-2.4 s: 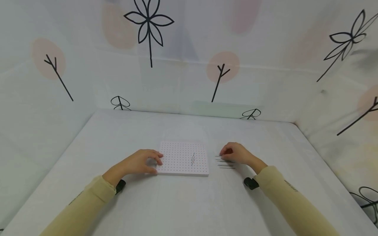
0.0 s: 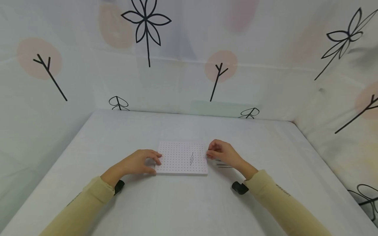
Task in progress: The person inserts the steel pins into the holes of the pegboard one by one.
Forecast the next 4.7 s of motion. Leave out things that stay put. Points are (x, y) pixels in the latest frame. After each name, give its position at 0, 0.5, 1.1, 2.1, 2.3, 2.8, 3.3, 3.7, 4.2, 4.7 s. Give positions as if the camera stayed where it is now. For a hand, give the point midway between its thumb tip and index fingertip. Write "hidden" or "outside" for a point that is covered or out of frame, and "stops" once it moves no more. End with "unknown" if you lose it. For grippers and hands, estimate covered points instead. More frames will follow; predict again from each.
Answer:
thin steel pin: (209, 153) (202, 154) (196, 155) stops
right hand: (213, 153) (208, 154) (203, 155) (200, 156) (200, 157) (205, 157) (213, 157) (218, 157) (223, 158) (227, 160)

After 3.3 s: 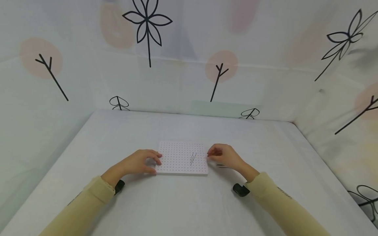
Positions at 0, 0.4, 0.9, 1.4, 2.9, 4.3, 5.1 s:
thin steel pin: hidden hidden (221, 159) (221, 159) (221, 157) (206, 157) (198, 157)
right hand: (214, 158) (219, 158) (224, 158) (228, 160) (224, 157) (211, 155) (205, 158)

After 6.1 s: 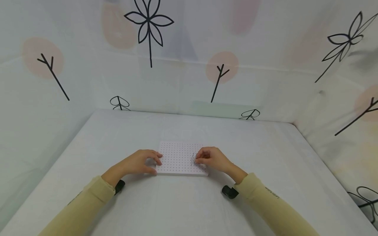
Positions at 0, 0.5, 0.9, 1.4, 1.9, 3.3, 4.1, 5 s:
thin steel pin: (224, 163) (224, 163) (224, 163) (224, 163) (224, 163) (225, 163) (224, 159) (220, 156)
right hand: (202, 162) (207, 163) (214, 163) (220, 163) (226, 164) (229, 164) (227, 162) (224, 157)

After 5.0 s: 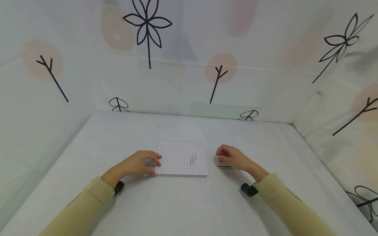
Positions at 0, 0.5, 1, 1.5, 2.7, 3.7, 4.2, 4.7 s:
thin steel pin: (219, 157) (215, 158) (210, 158) (207, 158) (197, 162) stops
right hand: (223, 158) (219, 158) (214, 159) (211, 159) (203, 164) (201, 165) (207, 165) (214, 165)

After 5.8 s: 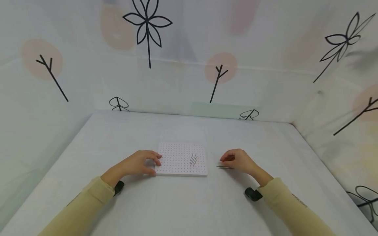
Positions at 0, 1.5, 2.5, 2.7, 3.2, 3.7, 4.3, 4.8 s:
thin steel pin: (224, 166) (223, 161) (213, 158) (211, 158) (207, 157) (200, 157) stops
right hand: (227, 164) (227, 162) (218, 157) (216, 157) (213, 156) (207, 155) stops

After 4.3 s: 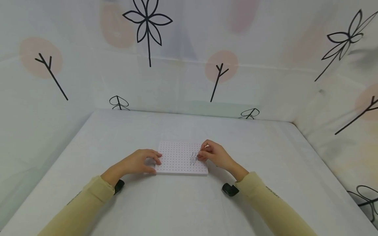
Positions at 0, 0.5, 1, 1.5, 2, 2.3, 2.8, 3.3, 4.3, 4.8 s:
thin steel pin: (224, 167) (224, 167) (224, 167) (224, 167) (224, 167) (224, 167) (224, 167) (223, 167) (224, 166) (222, 158)
right hand: (205, 153) (205, 153) (203, 158) (204, 158) (211, 158) (217, 161) (224, 163) (228, 168) (227, 165) (226, 159)

